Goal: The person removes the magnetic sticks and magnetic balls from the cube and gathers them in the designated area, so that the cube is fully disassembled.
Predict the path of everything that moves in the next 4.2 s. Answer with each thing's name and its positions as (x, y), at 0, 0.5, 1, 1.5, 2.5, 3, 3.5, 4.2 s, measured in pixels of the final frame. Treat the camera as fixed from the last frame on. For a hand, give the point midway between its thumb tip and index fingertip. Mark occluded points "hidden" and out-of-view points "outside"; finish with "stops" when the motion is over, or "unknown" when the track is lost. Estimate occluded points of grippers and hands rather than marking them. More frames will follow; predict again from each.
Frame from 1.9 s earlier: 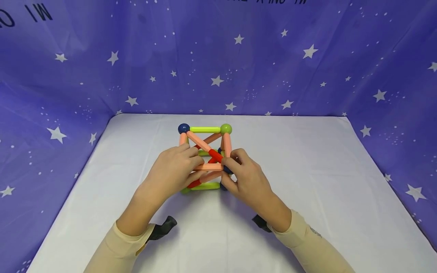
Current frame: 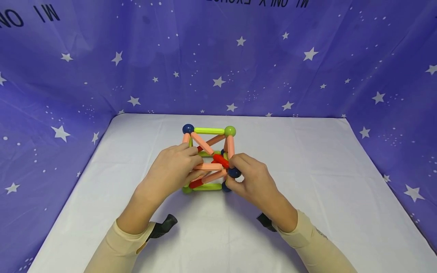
dark blue magnetic ball: (234, 171) (238, 171) (238, 175) (251, 162) (263, 131) (251, 136) stops
short red magnetic stick: (221, 161) (224, 160) (226, 160) (236, 149) (270, 137) hidden hidden (255, 155)
right hand: (231, 173) (233, 171) (234, 176) (245, 162) (258, 129) (249, 135) (253, 134) (253, 152)

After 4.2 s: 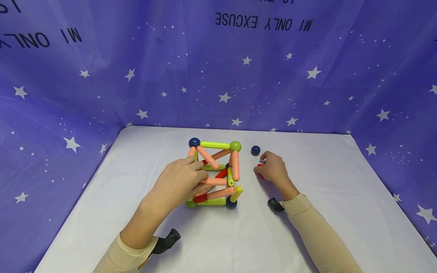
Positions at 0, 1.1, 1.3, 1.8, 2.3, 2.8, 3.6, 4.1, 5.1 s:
long pink magnetic stick: (236, 166) (241, 166) (242, 165) (248, 165) (265, 183) (264, 198) (259, 192) stops
long pink magnetic stick: (213, 181) (213, 181) (213, 181) (213, 181) (213, 181) (213, 181) (212, 182) (203, 184) (272, 188)
left hand: (205, 188) (204, 188) (204, 188) (204, 188) (204, 187) (203, 187) (202, 187) (187, 187) (187, 186)
right hand: (258, 165) (237, 156) (238, 155) (240, 153) (261, 173) (263, 189) (213, 185) (207, 193) (276, 191)

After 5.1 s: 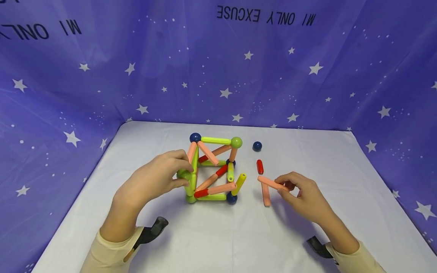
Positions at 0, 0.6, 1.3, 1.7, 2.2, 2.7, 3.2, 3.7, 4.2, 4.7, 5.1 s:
long pink magnetic stick: (273, 184) (277, 188) (270, 188) (261, 187) stops
long pink magnetic stick: (221, 188) (221, 188) (221, 188) (216, 191) (217, 205) (257, 194) (280, 187) (273, 189) (267, 187) stops
long yellow magnetic stick: (239, 184) (239, 184) (239, 184) (239, 184) (239, 184) (239, 184) (239, 184) (239, 184) (239, 184) (240, 192) (246, 200)
right hand: (277, 187) (281, 194) (257, 186) (226, 197) (224, 210) (265, 197) (285, 190) (275, 192) (265, 178) (245, 197) (251, 208)

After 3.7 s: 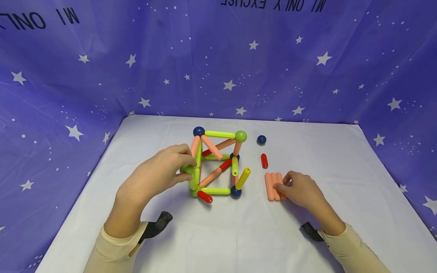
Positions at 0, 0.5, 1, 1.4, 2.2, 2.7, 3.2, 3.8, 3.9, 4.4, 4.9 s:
long yellow magnetic stick: (243, 178) (243, 178) (249, 189) (254, 198) (288, 178) (290, 188) (284, 187) (279, 185) stops
short lime green magnetic stick: (235, 168) (235, 168) (235, 168) (235, 168) (235, 168) (235, 168) (235, 168) (235, 168) (235, 168) (234, 173) (265, 164)
right hand: (280, 187) (270, 173) (250, 193) (256, 203) (290, 182) (294, 193) (288, 192) (255, 168) (246, 166) (235, 170) (264, 161)

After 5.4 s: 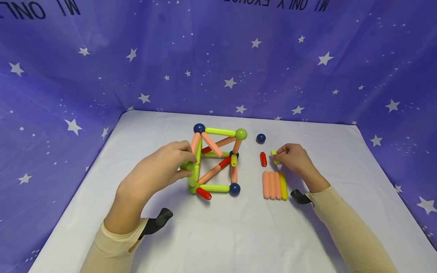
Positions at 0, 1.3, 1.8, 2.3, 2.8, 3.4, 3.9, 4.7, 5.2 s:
long yellow magnetic stick: (234, 160) (231, 161) (227, 167) (252, 170) (293, 179) (287, 185) (283, 185) stops
long pink magnetic stick: (212, 144) (212, 144) (212, 144) (212, 144) (212, 144) (212, 144) (212, 144) (211, 144) (222, 162)
right hand: (275, 157) (236, 156) (230, 166) (255, 169) (292, 176) (289, 182) (274, 168) (210, 146) (222, 165)

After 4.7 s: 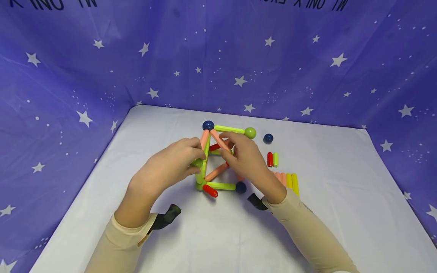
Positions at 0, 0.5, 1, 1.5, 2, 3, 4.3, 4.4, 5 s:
long pink magnetic stick: (221, 142) (231, 160) (278, 167) (305, 180) (301, 185) hidden (297, 187) stops
short red magnetic stick: (210, 191) (210, 191) (210, 191) (210, 191) (210, 191) (210, 191) (221, 193) (235, 183) (286, 157)
right hand: (220, 144) (231, 164) (279, 170) (306, 183) (299, 182) (262, 174) (223, 196) (236, 186) (289, 161)

